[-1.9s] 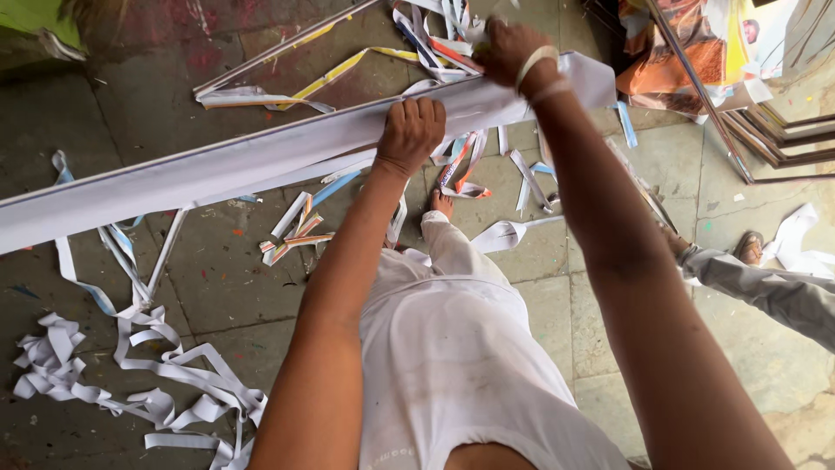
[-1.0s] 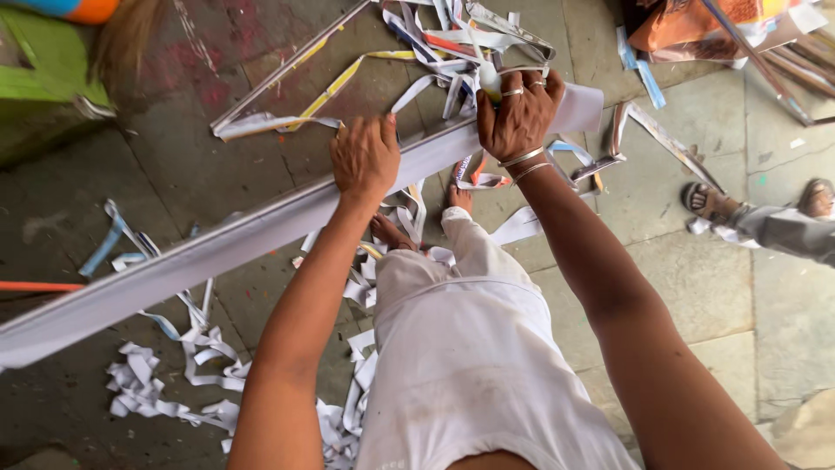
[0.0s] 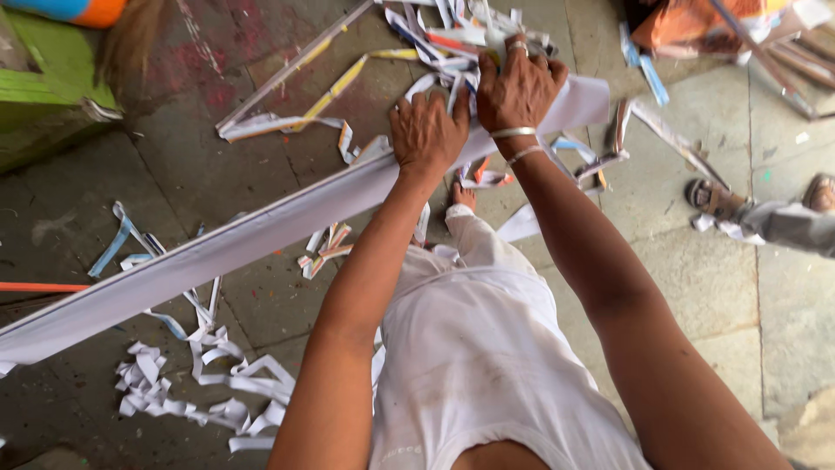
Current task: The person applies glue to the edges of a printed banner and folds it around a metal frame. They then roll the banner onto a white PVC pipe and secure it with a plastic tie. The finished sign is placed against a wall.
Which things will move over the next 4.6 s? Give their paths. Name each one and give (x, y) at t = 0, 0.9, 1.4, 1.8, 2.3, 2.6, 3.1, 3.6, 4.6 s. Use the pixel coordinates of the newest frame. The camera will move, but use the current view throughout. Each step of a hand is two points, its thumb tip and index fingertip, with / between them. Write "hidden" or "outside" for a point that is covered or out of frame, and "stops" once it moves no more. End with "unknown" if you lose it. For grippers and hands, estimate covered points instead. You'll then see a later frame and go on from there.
framed printed banner: (307, 211) (293, 221) (334, 213) (340, 215) (327, 216) (321, 223) (332, 224) stops
small white glue bottle: (494, 47) (495, 51) (530, 61) (654, 120) (608, 145) (627, 133) (697, 175) outside (636, 145)
left hand: (468, 86)/(438, 101) (367, 121)/(361, 137) (509, 112)/(507, 78) (552, 89)/(566, 78) (571, 84)/(578, 74) (568, 87)/(571, 84) (574, 90)/(574, 87) (577, 95)/(575, 95) (584, 79)/(580, 92)
right hand: (473, 29)/(507, 14) (469, 41)/(496, 18) (519, 42)/(529, 25) (653, 106)/(648, 92) (596, 130)/(610, 114) (615, 118)/(632, 100) (724, 184)/(696, 151) outside/(825, 190) (627, 144)/(641, 135)

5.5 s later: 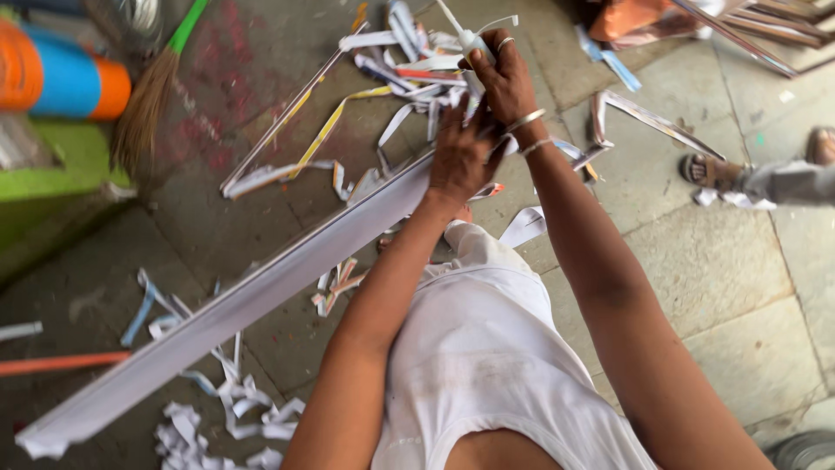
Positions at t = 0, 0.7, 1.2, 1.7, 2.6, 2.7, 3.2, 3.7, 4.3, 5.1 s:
framed printed banner: (294, 268) (236, 299) (248, 306) (264, 306) (225, 301) (218, 308) (152, 325) outside outside outside
small white glue bottle: (475, 48) (509, 60) (527, 41) (330, 187) (377, 153) (369, 156) (294, 142) (113, 284) outside outside
left hand: (509, 136)/(508, 107) (292, 244)/(262, 222) (208, 301)/(175, 291) (239, 286)/(197, 283) (156, 325)/(99, 332) (155, 328)/(94, 336) (147, 416)/(153, 405) outside outside outside
right hand: (454, 21)/(464, 14) (448, 86)/(455, 60) (450, 101)/(448, 83) (273, 250)/(263, 229) (255, 274)/(243, 255) (243, 278)/(227, 261) (159, 297)/(136, 284) outside outside outside

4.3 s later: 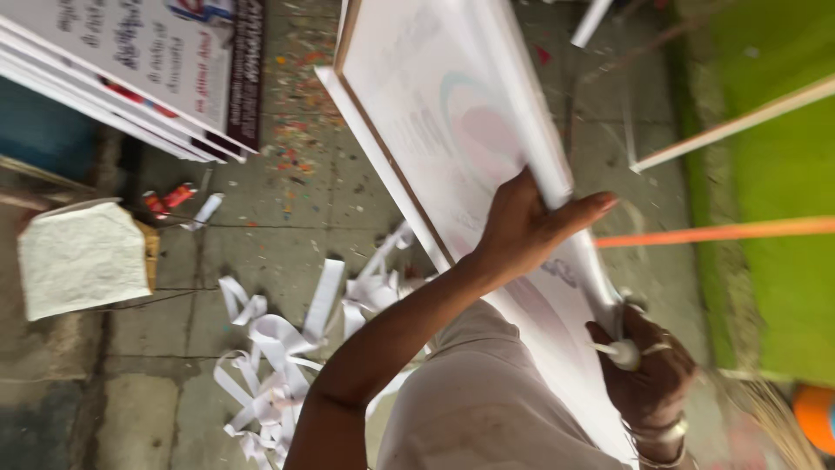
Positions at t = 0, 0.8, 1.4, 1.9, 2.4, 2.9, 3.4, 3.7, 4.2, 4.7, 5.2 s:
framed printed banner: (483, 170) outside outside outside outside (174, 91) stops
small white glue bottle: (624, 354) (324, 30) (388, 97) (373, 56) (358, 185) (452, 213) (520, 233) (520, 233) (520, 233) (520, 233) hidden
left hand: (605, 204)/(585, 210) outside (114, 40)/(101, 34) (69, 50)/(38, 55) (271, 44)/(267, 49) outside outside outside (509, 21)/(512, 27) (481, 48)/(482, 53) outside
right hand: (588, 329)/(623, 309) outside (313, 30)/(326, 34) outside outside outside (526, 5)/(525, 17) (546, 11)/(543, 23) (537, 41)/(532, 52) (533, 57)/(534, 66) (524, 2)/outside

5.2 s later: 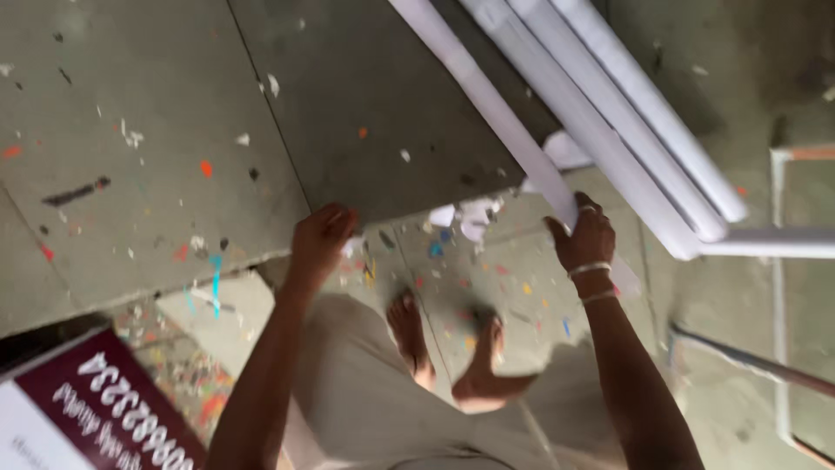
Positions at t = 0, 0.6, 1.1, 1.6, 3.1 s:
rolled white banner: (496, 111) (423, 130) (414, 150) (419, 152) (421, 156)
rolled white banner: (581, 124) (581, 124) (591, 120) (563, 145) (563, 145)
rolled white banner: (616, 111) (616, 111) (616, 111) (639, 108) (646, 123)
rolled white banner: (648, 102) (648, 102) (648, 102) (648, 102) (686, 97)
left hand: (353, 219)/(349, 224) (417, 106)/(398, 114) (411, 104)/(365, 77) stops
right hand: (553, 220)/(578, 194) (490, 252)/(508, 231) (635, 200)/(667, 179) (639, 182)/(683, 159) (717, 129)/(742, 100)

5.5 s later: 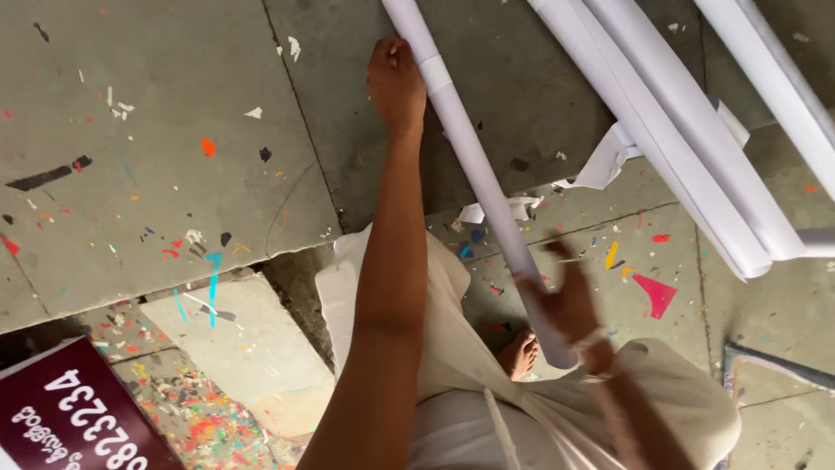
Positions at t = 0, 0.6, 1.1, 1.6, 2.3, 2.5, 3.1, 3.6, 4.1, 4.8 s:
rolled white banner: (450, 115) (564, 124) (795, 284) (755, 321) (820, 326) (824, 320) (821, 340) (716, 350) (646, 418) (631, 447)
left hand: (401, 33)/(407, 31) (510, 55)/(529, 37) outside outside outside outside outside outside (676, 301)/(674, 224) (693, 391)/(635, 258)
right hand: (525, 281)/(555, 242) (671, 374)/(662, 338) (707, 425)/(763, 403) (666, 440)/(721, 408) (631, 441)/(739, 418) (637, 438)/(736, 409) (636, 428)/(705, 396) (623, 436)/(691, 366) (707, 467)/(713, 389) (664, 441)/(682, 442)

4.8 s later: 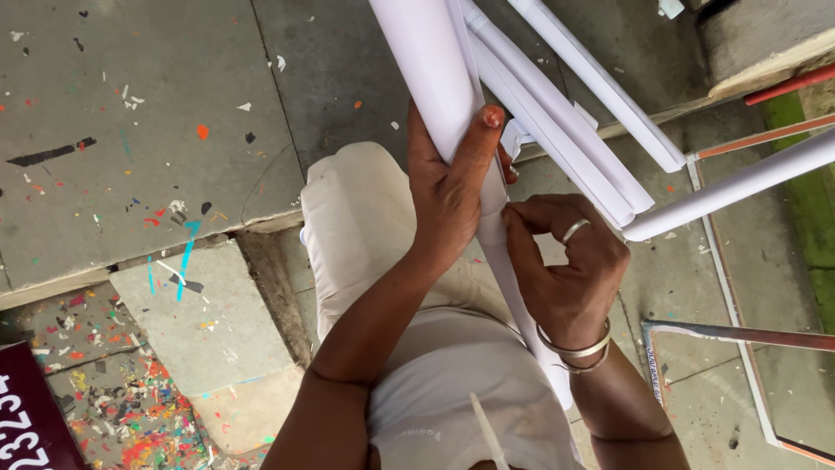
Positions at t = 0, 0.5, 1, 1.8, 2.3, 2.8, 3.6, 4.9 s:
rolled white banner: (489, 209) (491, 222) (496, 230) (490, 234) (485, 224) stops
left hand: (489, 116)/(471, 87) (491, 123)/(472, 99) (502, 135)/(480, 110) (482, 137)/(464, 126) (463, 110)/(473, 106) (468, 107)/(471, 108) (472, 109)/(472, 111) (471, 117)/(472, 120)
right hand: (513, 217)/(517, 204) (515, 220)/(520, 211) (518, 231)/(523, 221) (523, 250)/(526, 228) (515, 245)/(520, 228) (515, 227)/(520, 222) (521, 227)/(523, 229) (510, 235)/(517, 221)

